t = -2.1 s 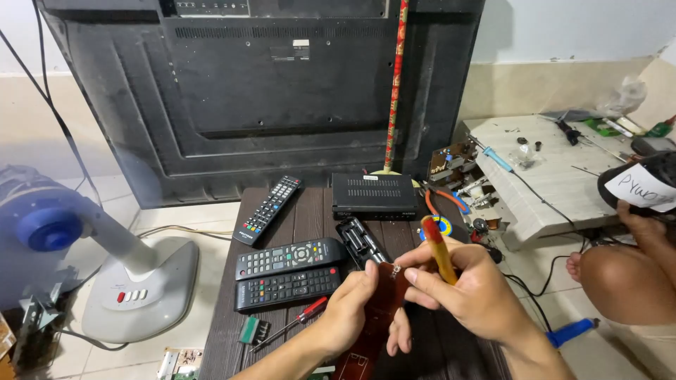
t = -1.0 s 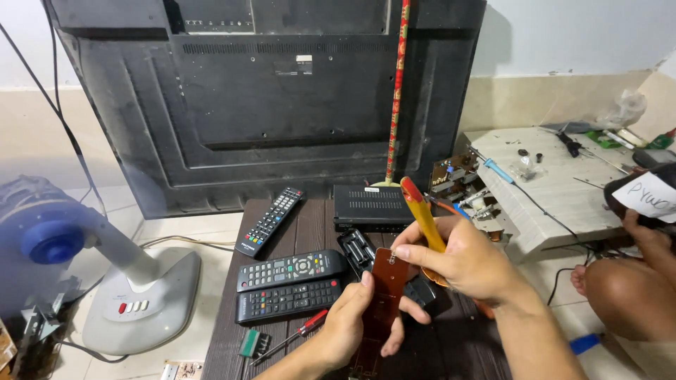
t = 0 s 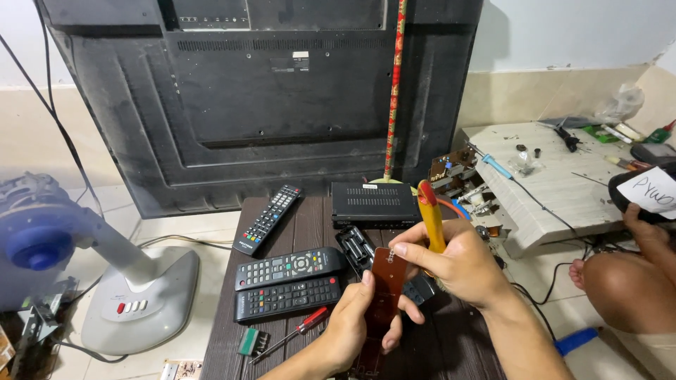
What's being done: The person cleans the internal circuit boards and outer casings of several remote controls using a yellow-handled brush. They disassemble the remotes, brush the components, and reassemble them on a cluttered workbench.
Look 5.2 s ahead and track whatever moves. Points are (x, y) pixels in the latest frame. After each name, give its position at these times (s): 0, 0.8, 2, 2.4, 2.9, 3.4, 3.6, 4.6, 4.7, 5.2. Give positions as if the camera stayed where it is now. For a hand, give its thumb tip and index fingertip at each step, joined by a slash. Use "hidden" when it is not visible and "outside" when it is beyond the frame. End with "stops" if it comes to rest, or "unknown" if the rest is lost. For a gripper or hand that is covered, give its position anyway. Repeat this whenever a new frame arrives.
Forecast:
long brown and green remote circuit board: (379, 310) (373, 302) (366, 303) (366, 307) (358, 301) (350, 297) (354, 300) (361, 303) (363, 304) (374, 306)
yellow-handled brush with red tip: (435, 234) (468, 279) (416, 363) (366, 377) (416, 371) (406, 372) (369, 379) (419, 350) (427, 346) (456, 247)
left hand: (369, 270)/(417, 319) (363, 263)/(406, 312) (343, 261)/(396, 257) (348, 265)/(399, 259) (332, 248)/(381, 242) (320, 250)/(365, 239) (323, 250)/(369, 239) (333, 258)/(383, 248) (336, 257)/(387, 251) (356, 271)/(405, 268)
right hand: (395, 247)/(392, 250) (405, 256)/(393, 250) (372, 341)/(366, 321) (389, 376)/(375, 370) (399, 365)/(399, 353) (393, 377)/(389, 360) (411, 302)/(409, 294) (377, 354)/(373, 360) (394, 319)/(379, 300) (404, 235)/(392, 230)

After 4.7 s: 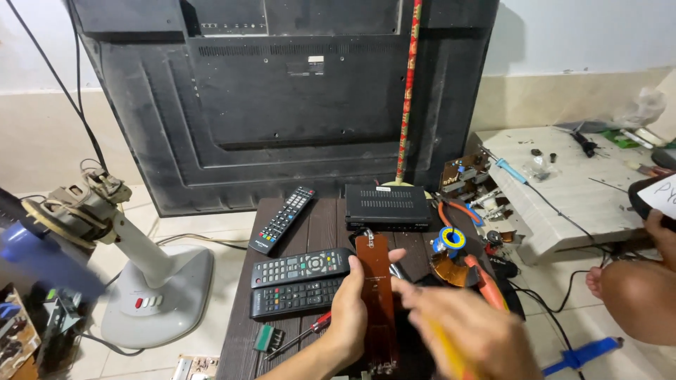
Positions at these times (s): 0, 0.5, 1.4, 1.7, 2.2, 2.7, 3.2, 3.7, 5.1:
long brown and green remote circuit board: (378, 302) (389, 305) (383, 303) (385, 281) (366, 274) (364, 279) (356, 272) (341, 263) (359, 259)
yellow-handled brush with red tip: (444, 343) (473, 246) (484, 278) (456, 265) (430, 286) (419, 299) (421, 323) (408, 325) (399, 320)
left hand: (352, 256)/(402, 251) (372, 269)/(420, 269) (366, 265)/(411, 279) (372, 244)/(403, 268) (350, 241)/(383, 234) (351, 243)/(375, 228) (346, 238)/(373, 226) (329, 230)/(351, 225) (356, 236)/(366, 224)
right hand: (411, 317)/(396, 297) (421, 234)/(410, 229) (425, 253)/(426, 242) (422, 251)/(416, 231) (396, 280)/(389, 272) (386, 294)/(376, 283) (383, 306)/(376, 295) (373, 313)/(362, 300) (370, 296)/(365, 283)

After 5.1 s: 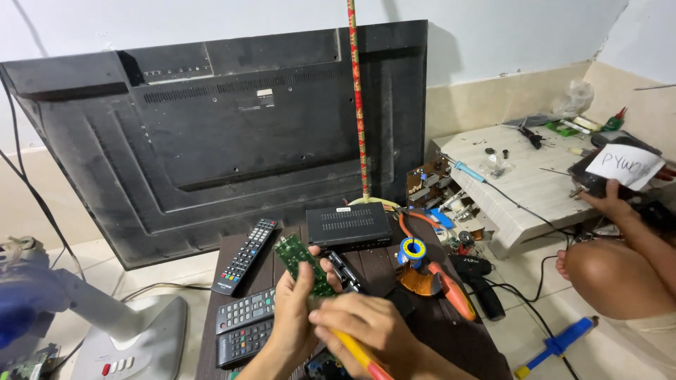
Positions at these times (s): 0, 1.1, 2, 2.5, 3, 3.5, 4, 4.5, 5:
long brown and green remote circuit board: (315, 287) (318, 288) (311, 287) (307, 286) (297, 295) stops
yellow-handled brush with red tip: (352, 345) (351, 349) (356, 324) (354, 328) (345, 318) (352, 310) (351, 307) (350, 305) (349, 320)
left hand: (308, 264)/(319, 250) (319, 269)/(324, 245) (307, 264)/(313, 244) (298, 261)/(304, 243) (278, 255)/(293, 257) stops
right hand: (321, 326)/(314, 314) (320, 328)/(309, 319) (327, 315)/(315, 306) (326, 315)/(314, 305) (323, 317)/(316, 307) (330, 307)/(325, 296) (332, 304)/(327, 294) (334, 302)/(329, 295) (331, 311)/(325, 303)

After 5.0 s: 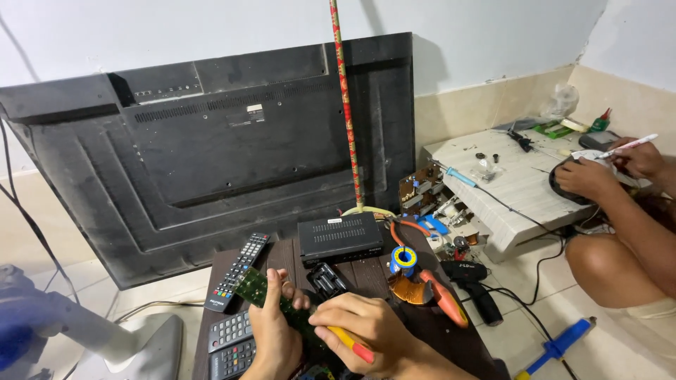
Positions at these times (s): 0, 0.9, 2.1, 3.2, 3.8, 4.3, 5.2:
long brown and green remote circuit board: (293, 311) (290, 310) (288, 309) (280, 306) (280, 304) stops
yellow-handled brush with red tip: (338, 334) (334, 346) (351, 337) (347, 344) (348, 334) (356, 325) (337, 355)
left hand: (271, 269)/(285, 274) (266, 268)/(283, 272) (261, 266)/(277, 270) (255, 267)/(272, 268) (246, 269)/(267, 267) (255, 265)/(266, 261) (260, 263)/(263, 274)
right hand: (320, 324)/(314, 317) (314, 341)/(310, 334) (321, 331)/(318, 324) (315, 331)/(309, 323) (323, 326)/(314, 318) (327, 318)/(317, 305) (313, 340)/(309, 333)

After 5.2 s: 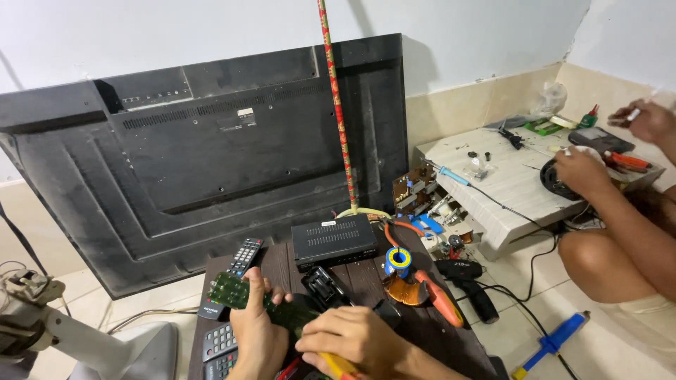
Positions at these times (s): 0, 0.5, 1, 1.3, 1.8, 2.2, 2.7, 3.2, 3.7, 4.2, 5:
long brown and green remote circuit board: (270, 306) (268, 306) (270, 305) (264, 304) (260, 301) (294, 310) (326, 323) (318, 330) (315, 329) (282, 314) (272, 312)
yellow-handled brush with red tip: (332, 360) (342, 327) (331, 350) (333, 340) (357, 318) (363, 333) (377, 299) (361, 320) (353, 341) (344, 355) (325, 359)
left hand: (253, 270)/(255, 280) (252, 269)/(255, 280) (251, 271)/(254, 281) (245, 268)/(245, 281) (237, 268)/(249, 265) (273, 267)/(299, 258) (323, 299)/(332, 258) (303, 291)/(328, 255) (303, 291)/(326, 252) (260, 272)/(277, 254) (250, 268)/(269, 258)
right hand: (307, 346)/(303, 339) (316, 321)/(311, 314) (308, 343)/(302, 335) (313, 333)/(308, 327) (326, 315)/(318, 303) (324, 325)/(317, 307) (345, 294)/(335, 278) (331, 300)/(323, 288) (333, 311)/(320, 300) (316, 351)/(315, 344) (310, 358)/(303, 351)

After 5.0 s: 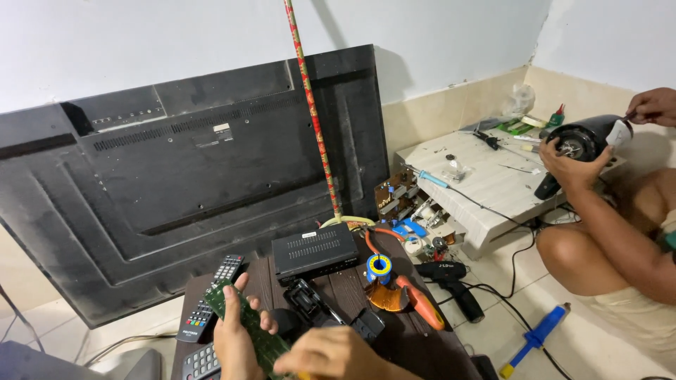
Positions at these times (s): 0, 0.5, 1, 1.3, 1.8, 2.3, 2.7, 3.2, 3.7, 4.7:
long brown and green remote circuit board: (251, 329) (250, 330) (254, 327) (250, 330) (245, 330) (248, 338) (244, 346) outside outside (294, 338)
yellow-handled brush with red tip: (303, 375) (318, 367) (334, 358) (343, 367) (336, 358) (329, 347) (305, 365) outside outside (344, 376)
left hand: (226, 286)/(246, 274) (222, 289)/(245, 274) (215, 291)/(254, 282) (197, 300)/(247, 297) (200, 297)/(244, 307) (207, 298)/(250, 312) (225, 298)/(247, 314) outside/(199, 369) outside/(179, 379) (262, 340)/(285, 297)
right hand: (287, 375)/(280, 369) (287, 378)/(283, 378) (311, 373)/(292, 343) (315, 378)/(296, 349) (290, 368)/(285, 354) (294, 346)/(293, 339) (304, 371)/(309, 368) outside outside (302, 370)/(290, 367)

